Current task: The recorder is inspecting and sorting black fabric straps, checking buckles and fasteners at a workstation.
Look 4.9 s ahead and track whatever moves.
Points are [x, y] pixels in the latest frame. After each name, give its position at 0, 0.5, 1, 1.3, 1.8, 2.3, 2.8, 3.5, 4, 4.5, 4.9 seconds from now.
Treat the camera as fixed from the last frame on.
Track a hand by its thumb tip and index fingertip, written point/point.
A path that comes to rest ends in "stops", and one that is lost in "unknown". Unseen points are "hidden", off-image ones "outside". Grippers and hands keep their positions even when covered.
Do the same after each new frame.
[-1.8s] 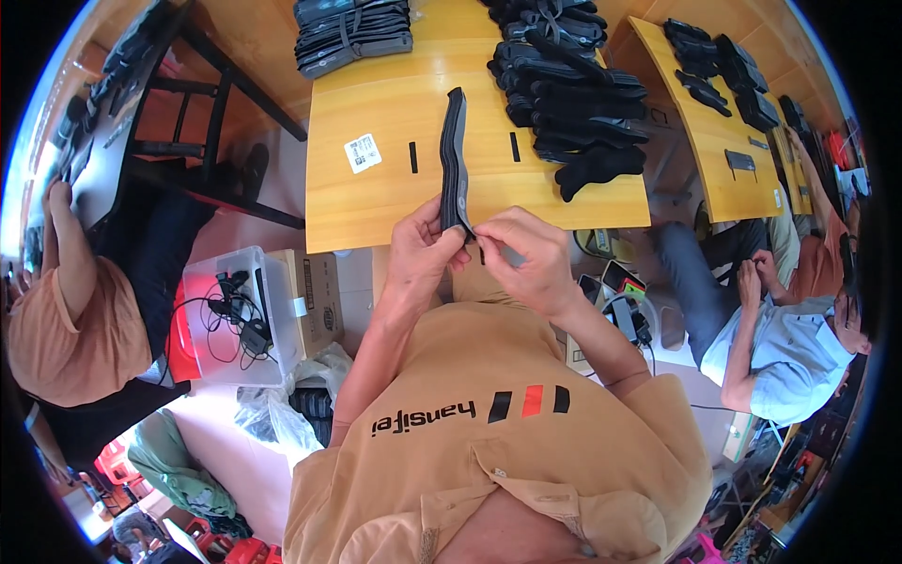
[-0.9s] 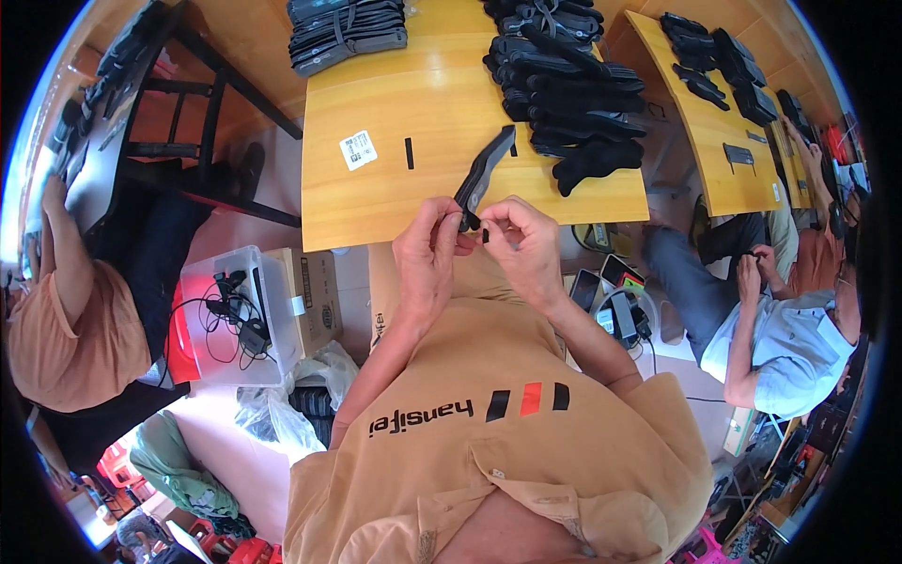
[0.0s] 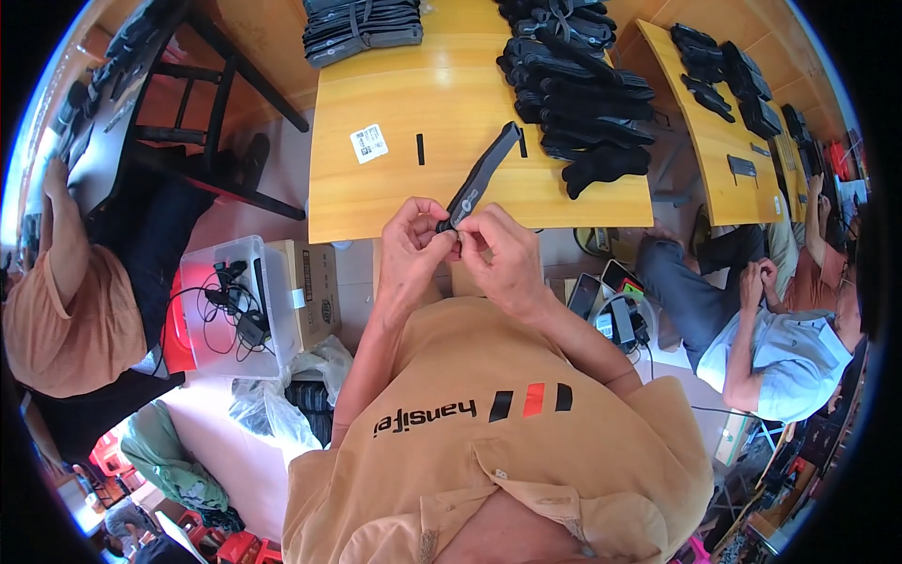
thin stack of black straps: [479, 176] [482, 179] [487, 181] [472, 185] [475, 190] [478, 190] [468, 192] [468, 224] [457, 248] [469, 237] [412, 253]
left hand: [452, 231]/[443, 214] [451, 234]/[444, 216] [450, 238]/[444, 223] [449, 239]/[444, 225] [445, 236]/[443, 217] [455, 230]/[446, 218] [443, 230]/[438, 215] [454, 254]/[447, 233] [462, 248]/[448, 236] [454, 243]/[448, 233] [375, 249]/[372, 241]
right hand: [467, 231]/[466, 227] [467, 234]/[467, 230] [460, 247]/[463, 241] [458, 249]/[463, 239] [467, 234]/[467, 227] [466, 232]/[462, 232] [469, 230]/[472, 226] [470, 250]/[475, 259] [467, 245]/[468, 259] [460, 246]/[468, 254] [516, 217]/[507, 217]

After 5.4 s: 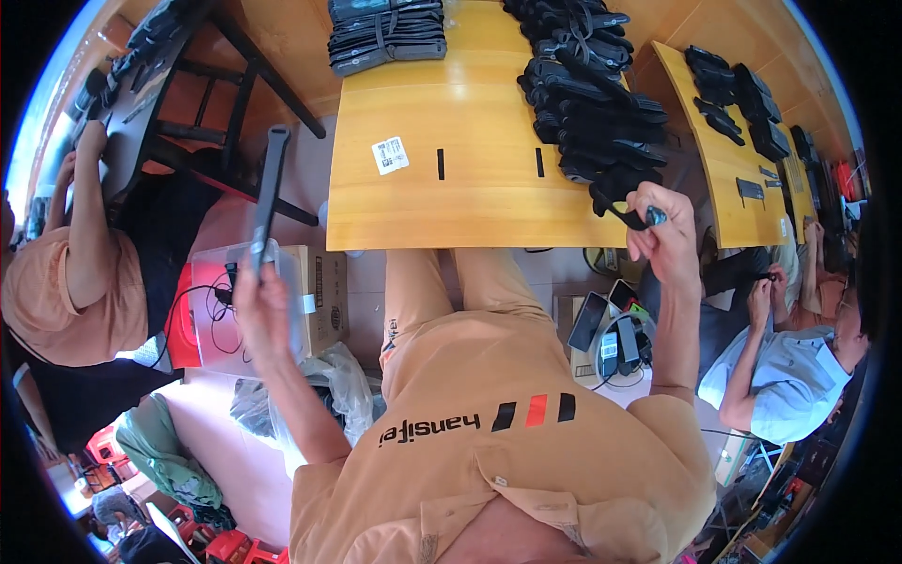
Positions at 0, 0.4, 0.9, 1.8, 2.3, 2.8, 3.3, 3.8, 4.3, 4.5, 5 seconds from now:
thin stack of black straps: [268, 197] [350, 202] [359, 189] stops
single black strap with logo: [624, 214] [674, 198] [535, 218] [482, 151] stops
left hand: [247, 269]/[254, 251] [374, 234]/[377, 243] [419, 220]/[397, 188] [442, 146]/[440, 152] [445, 147]/[441, 152] [441, 144]/[433, 147] [437, 151]/[430, 150] [431, 156]/[423, 152] [425, 149]/[415, 137] [473, 187]/[454, 143] [330, 94]/[305, 91]
right hand: [646, 199]/[643, 224] [723, 201]/[714, 215] [578, 216]/[569, 202] [541, 158]/[536, 154] [541, 152]/[542, 151] [543, 152]/[542, 151] [541, 153]/[541, 153] [540, 152]/[540, 151] [553, 167]/[551, 152] [513, 178]/[525, 147] [490, 103]/[494, 81]

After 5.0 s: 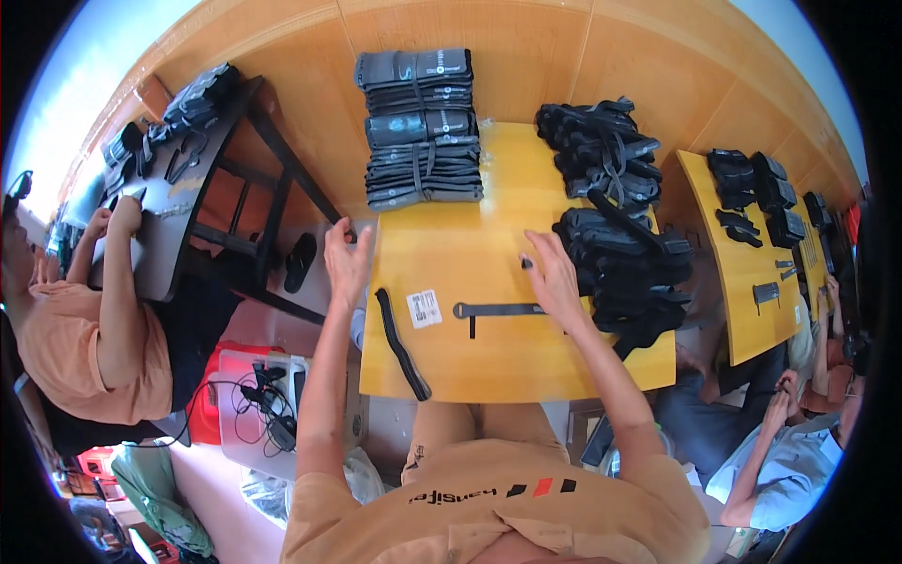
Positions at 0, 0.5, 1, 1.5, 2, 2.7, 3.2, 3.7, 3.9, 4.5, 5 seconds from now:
tied bundle of wide gray straps: [423, 175] [428, 179] [429, 176] [433, 183] [437, 185] [440, 193] [442, 211] [444, 185] [440, 173] [430, 163] [422, 151]
left hand: [368, 231]/[343, 220] [387, 167]/[383, 183] [392, 157]/[393, 176] [386, 171]/[375, 188] [430, 129]/[443, 114] [435, 129]/[456, 114] [438, 130]/[460, 116] [416, 128]/[423, 111] [389, 124]/[389, 122] [399, 166]/[357, 143] [406, 179]/[371, 146]
right hand: [524, 258]/[528, 233] [470, 154]/[476, 178] [467, 161]/[492, 153] [452, 206]/[425, 157] [451, 208]/[425, 164] [454, 201]/[429, 175] [455, 225]/[429, 194] [460, 198]/[444, 157] [450, 171]/[444, 153] [471, 207]/[470, 147] [461, 187]/[462, 135]

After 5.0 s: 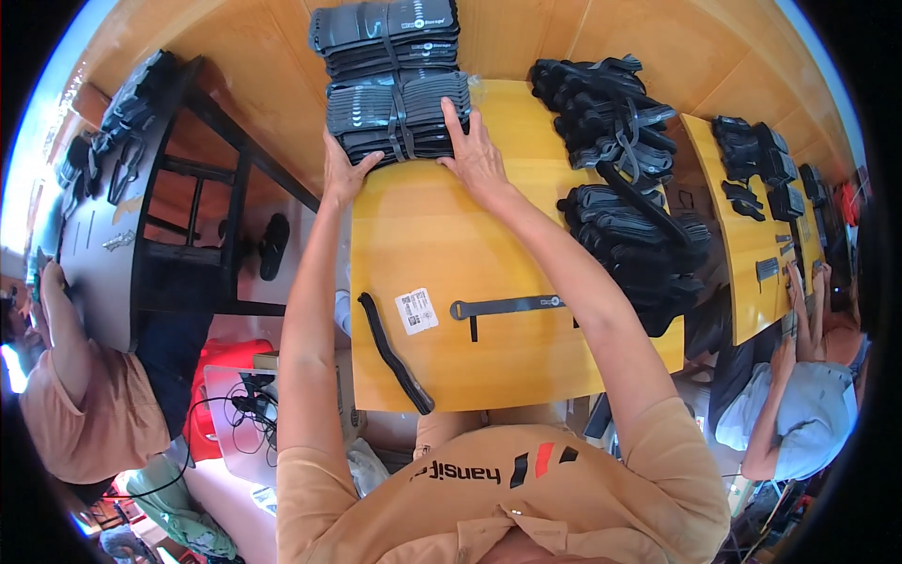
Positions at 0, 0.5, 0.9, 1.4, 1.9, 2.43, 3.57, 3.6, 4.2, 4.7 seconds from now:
thin stack of black straps: [389, 357] [389, 357] [389, 357] [386, 341] [394, 393] [443, 401] [445, 394] [445, 394] [452, 385] [443, 390]
left hand: [382, 154]/[337, 119] [371, 168]/[317, 140] [367, 334]/[359, 313] [401, 350]/[370, 341] [399, 399]/[407, 392] [453, 407]/[463, 380] [500, 422]/[484, 411] [500, 422]/[484, 411] [512, 423]/[494, 405] [504, 430]/[491, 396]
right hand: [448, 159]/[447, 100] [495, 222]/[498, 170] [548, 370]/[545, 364] [506, 427]/[502, 420] [483, 433]/[474, 423] [497, 443]/[493, 423] [519, 435]/[517, 431] [518, 435]/[517, 430] [518, 427]/[518, 422] [515, 423]/[516, 420]

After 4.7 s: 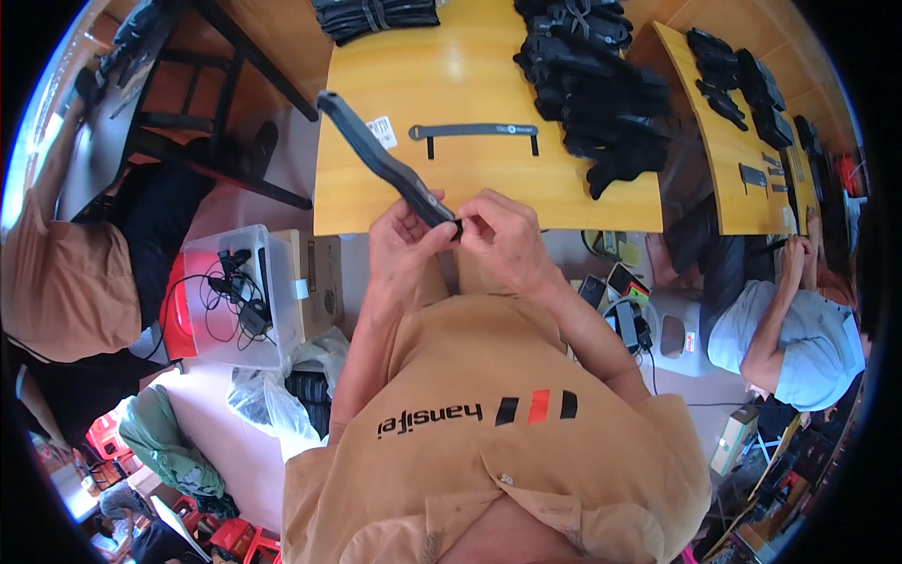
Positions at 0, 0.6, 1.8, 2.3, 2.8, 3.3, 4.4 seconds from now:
thin stack of black straps: [386, 165] [428, 182] [452, 200] [480, 238] [311, 218] [359, 183] [352, 169]
single black strap with logo: hidden hidden [463, 273] [465, 292] [584, 224] [550, 225] [482, 221]
left hand: [454, 226]/[441, 193] [450, 253]/[454, 228] [456, 285]/[465, 240] [446, 312]/[465, 292] [296, 262]/[321, 268] [379, 201]/[363, 201] [458, 233]/[452, 237]
right hand: [467, 222]/[466, 215] [469, 270]/[474, 259] [475, 267]/[492, 278] [488, 291]/[480, 287] [624, 229]/[624, 239] [599, 229]/[582, 221] [539, 207]/[533, 196]

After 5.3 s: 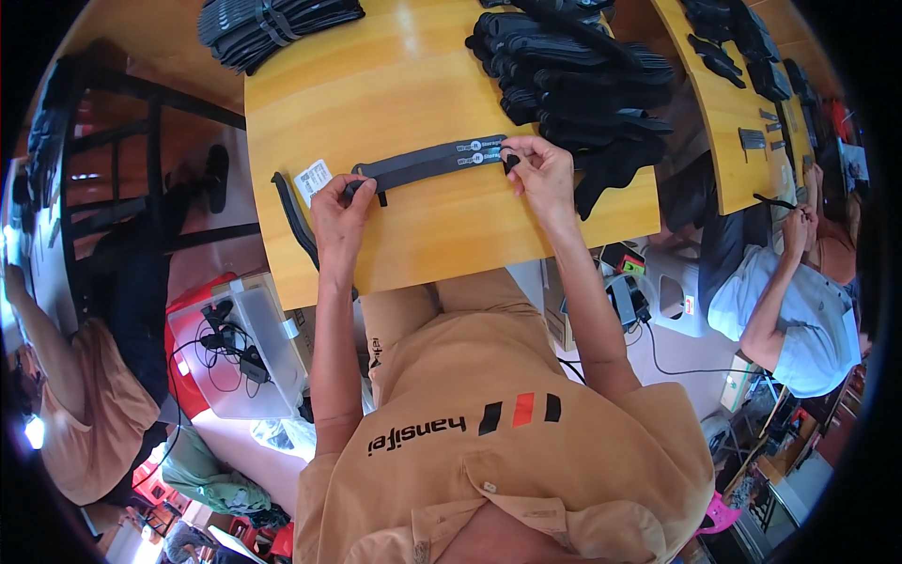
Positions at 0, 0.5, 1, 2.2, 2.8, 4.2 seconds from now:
left hand: [370, 182]/[369, 187] [368, 179]/[365, 181] [366, 178]/[363, 180] [365, 177]/[361, 182] [367, 176]/[359, 181] [365, 172]/[351, 178]

